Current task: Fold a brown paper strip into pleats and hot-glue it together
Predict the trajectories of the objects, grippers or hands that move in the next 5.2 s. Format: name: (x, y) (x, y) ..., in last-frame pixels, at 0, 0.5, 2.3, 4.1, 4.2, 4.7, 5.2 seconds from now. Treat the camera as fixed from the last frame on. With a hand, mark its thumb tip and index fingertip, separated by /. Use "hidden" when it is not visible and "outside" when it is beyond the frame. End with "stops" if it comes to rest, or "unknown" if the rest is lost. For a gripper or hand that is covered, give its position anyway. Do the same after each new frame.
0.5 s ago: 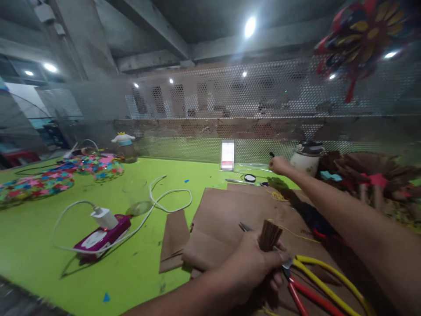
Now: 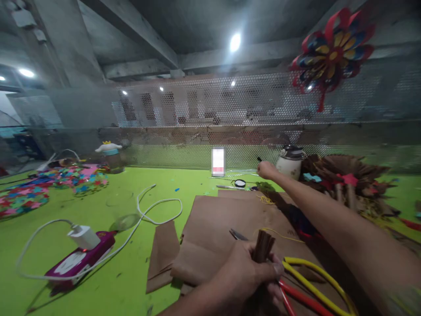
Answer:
pleated brown paper strip tied with yellow string: (262, 251) (242, 235) (198, 212) (223, 224) (225, 226) (238, 231) (283, 248)
scissors with red and yellow handles: (283, 274) (283, 274) (325, 281) (290, 233) (303, 253) (337, 300) (328, 294)
translucent glue stick: (242, 173) (250, 168) hidden hidden (248, 274) (300, 310) hidden
left hand: (290, 267)/(282, 268) (264, 234)/(263, 236) (206, 193)/(206, 195) (234, 207)/(237, 215) (237, 208)/(239, 215) (257, 220)/(257, 220) (317, 255)/(319, 265)
right hand: (259, 172)/(259, 172) (265, 170)/(265, 170) outside/(332, 305) (288, 249)/(292, 255) (306, 278)/(302, 265) (358, 301)/(337, 279) (339, 226)/(321, 219)

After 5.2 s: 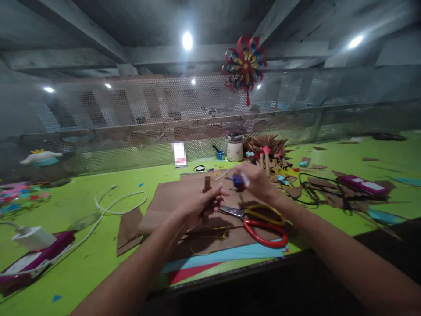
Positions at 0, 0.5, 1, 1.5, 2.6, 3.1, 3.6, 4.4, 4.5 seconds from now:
blue hot glue gun: (238, 181) (244, 179) (228, 152) (204, 166) (207, 173) (206, 170) (202, 170) stops
translucent glue stick: (245, 178) (254, 186) (252, 166) (226, 181) (247, 180) (244, 186) (246, 193) stops
left hand: (222, 188)/(227, 195) (221, 189)/(222, 189) (216, 180)/(220, 178) (211, 178)/(218, 179) (218, 183)/(218, 187) (220, 185)/(217, 187) (218, 186)/(218, 187) (217, 190)/(218, 190) (218, 191)/(217, 190)
right hand: (239, 173)/(234, 174) (248, 185)/(245, 180) (234, 167)/(231, 167) (214, 179)/(214, 178) (230, 179)/(226, 174) (227, 185)/(225, 180) stops

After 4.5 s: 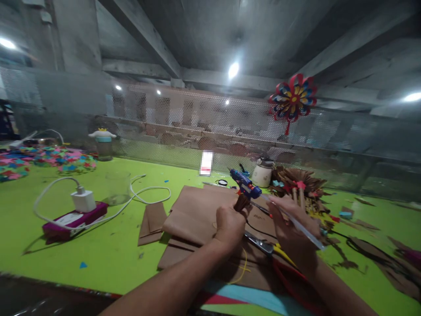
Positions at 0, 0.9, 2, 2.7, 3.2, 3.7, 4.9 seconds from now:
blue hot glue gun: (245, 184) (254, 187) (249, 185) (249, 183) (249, 183) hidden (249, 188)
translucent glue stick: (293, 220) (309, 227) (294, 225) (287, 227) (281, 228) (288, 228) (288, 225)
right hand: (271, 208)/(270, 201) (273, 206)/(271, 215) (270, 210)/(269, 219) (269, 212)/(269, 209) (269, 211)/(267, 210) (266, 208)/(268, 211) (251, 208)/(249, 206)

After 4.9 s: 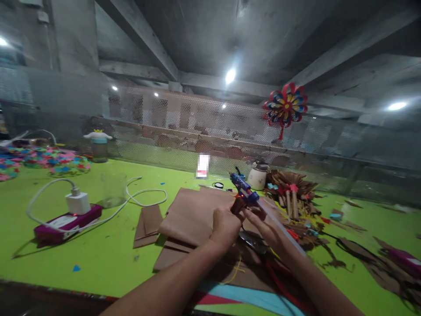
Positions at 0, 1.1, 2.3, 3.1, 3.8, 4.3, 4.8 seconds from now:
pleated brown paper strip tied with yellow string: (237, 208) (220, 208) (225, 209) (222, 205) (219, 204) (216, 213) (217, 213)
blue hot glue gun: (244, 190) (263, 188) (271, 191) (265, 194) (267, 196) (262, 201) (257, 202)
translucent glue stick: (280, 226) (305, 196) (318, 203) (308, 201) (307, 198) (302, 198) (297, 198)
left hand: (244, 211)/(244, 210) (236, 198)/(228, 206) (230, 205)/(229, 204) (227, 199)/(228, 199) (223, 204)/(224, 200) (221, 212)/(219, 208) (221, 214)/(222, 215)
right hand: (246, 210)/(244, 208) (264, 193)/(256, 194) (271, 196)/(264, 198) (267, 199)/(259, 203) (267, 199)/(261, 201) (263, 204)/(257, 212) (259, 206)/(254, 216)

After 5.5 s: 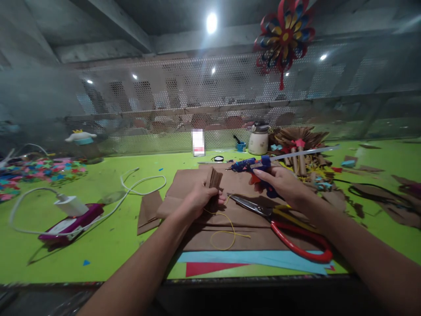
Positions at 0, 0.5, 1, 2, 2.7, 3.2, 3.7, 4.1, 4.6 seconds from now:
blue hot glue gun: (254, 167) (250, 172) (248, 174) (249, 174) (250, 172) (249, 176) (252, 171) (256, 172) (264, 173)
right hand: (255, 171)/(254, 183) (251, 179)/(251, 190) (249, 182)/(251, 191) (250, 182)/(251, 191) (251, 180)/(252, 188) (252, 185)/(252, 191) (255, 178)/(256, 186) (257, 178)/(261, 187) (265, 180)/(268, 188)

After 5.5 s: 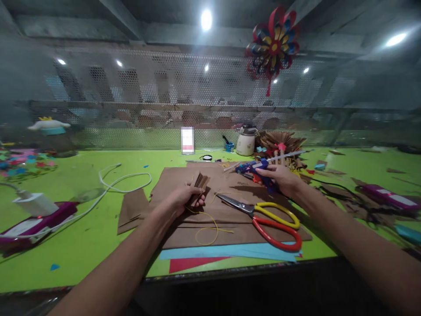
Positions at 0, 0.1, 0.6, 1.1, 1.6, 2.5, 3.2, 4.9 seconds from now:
pleated brown paper strip tied with yellow string: (197, 189) (197, 189) (196, 183) (195, 182) (197, 183) (202, 187) (200, 184) (192, 181)
blue hot glue gun: (255, 169) (257, 167) (257, 170) (247, 181) (245, 176) (254, 165) (248, 168) (246, 177)
translucent glue stick: (285, 156) (287, 156) (268, 175) (261, 212) (259, 209) (298, 165) (285, 163) (273, 174)
left hand: (205, 193)/(203, 193) (205, 192)/(203, 193) (203, 186)/(203, 187) (203, 185)/(201, 185) (204, 186)/(202, 187) (208, 191)/(209, 193) (208, 187)/(207, 188) (200, 180)/(205, 182)
right hand: (257, 171)/(255, 173) (259, 169)/(257, 170) (260, 172)/(255, 164) (256, 187)/(252, 180) (255, 182)/(250, 175) (248, 176)/(243, 174) (245, 176)/(242, 179) (244, 183)/(243, 180)

